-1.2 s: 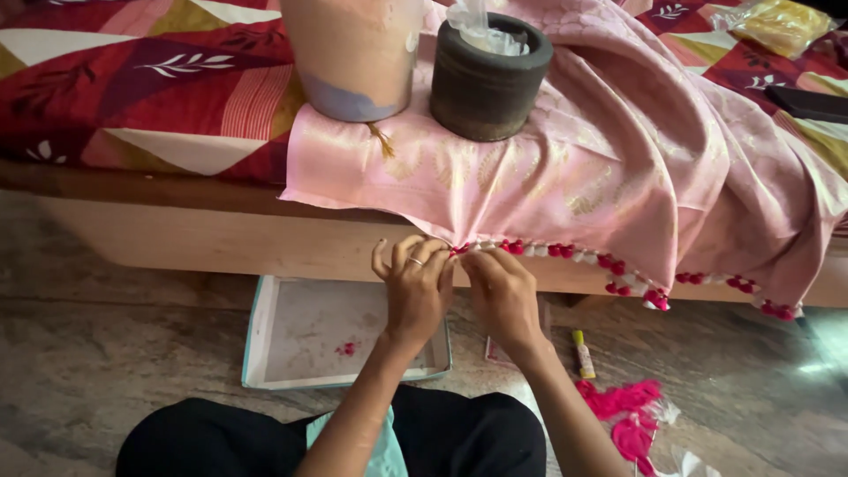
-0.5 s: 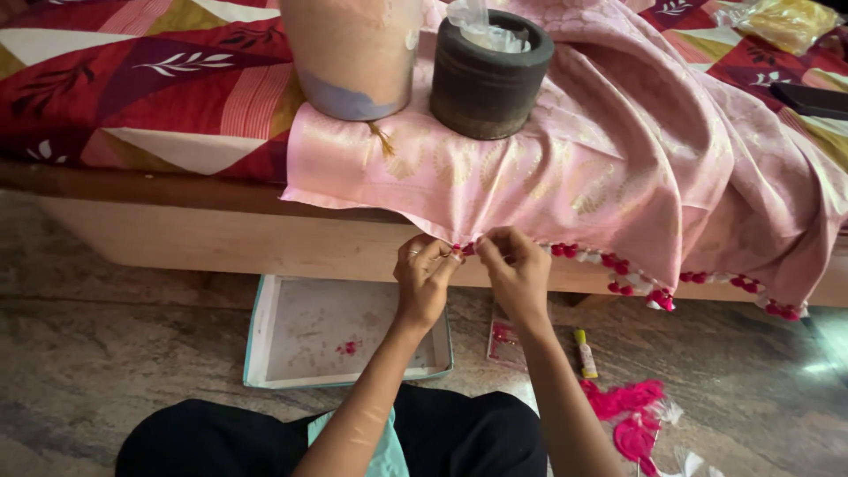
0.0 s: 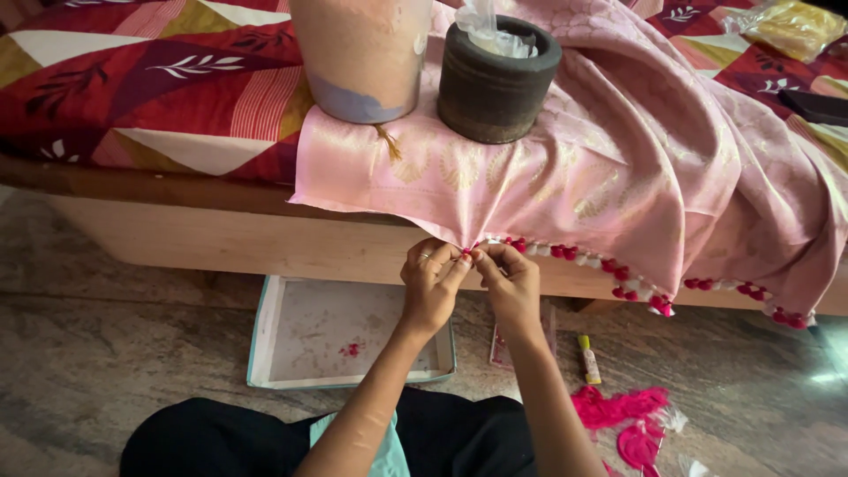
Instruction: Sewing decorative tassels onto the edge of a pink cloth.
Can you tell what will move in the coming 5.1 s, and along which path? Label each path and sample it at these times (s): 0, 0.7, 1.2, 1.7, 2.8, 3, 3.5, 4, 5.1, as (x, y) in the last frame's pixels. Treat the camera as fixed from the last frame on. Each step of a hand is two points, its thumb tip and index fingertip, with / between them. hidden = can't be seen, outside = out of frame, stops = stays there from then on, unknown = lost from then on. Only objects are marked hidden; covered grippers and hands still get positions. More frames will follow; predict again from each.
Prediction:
magenta thread tassel: (465, 256) (460, 267) (455, 282) (466, 281) (460, 276) (470, 260) (462, 274) (472, 255) (477, 252)
left hand: (467, 258)/(463, 262) (470, 270)/(463, 255) (458, 253)/(458, 249) (468, 253)/(462, 248) (450, 240)/(447, 244) (471, 247)/(472, 246) (464, 244)/(464, 240) (462, 243)/(460, 238) (471, 234)/(485, 241)
right hand: (477, 255)/(473, 253) (475, 251)/(468, 251) (479, 264)/(480, 264) (480, 259)/(481, 250) (486, 258)/(482, 254) (482, 260)/(480, 255) (480, 246)/(484, 237) (482, 250)/(483, 244) (506, 238)/(504, 234)

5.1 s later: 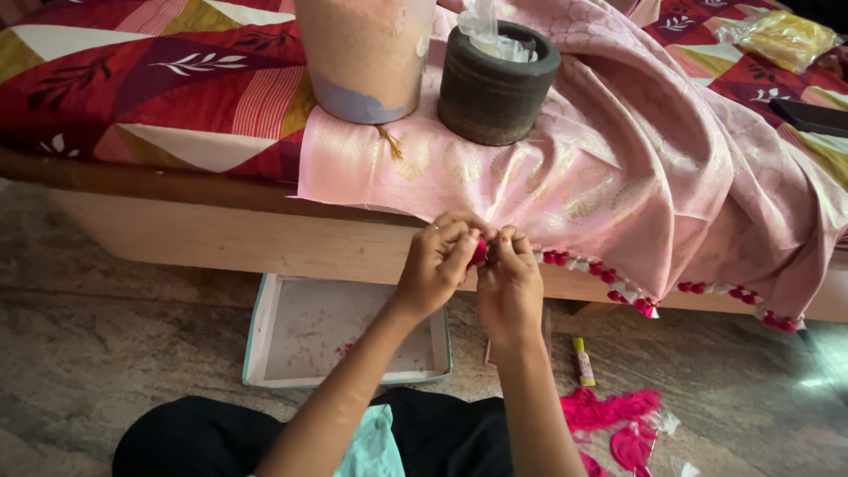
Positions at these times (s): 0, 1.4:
magenta thread tassel: (478, 252) (460, 254)
left hand: (472, 233)/(486, 241) (468, 261)/(452, 246)
right hand: (507, 238)/(504, 234) (467, 351)/(469, 347)

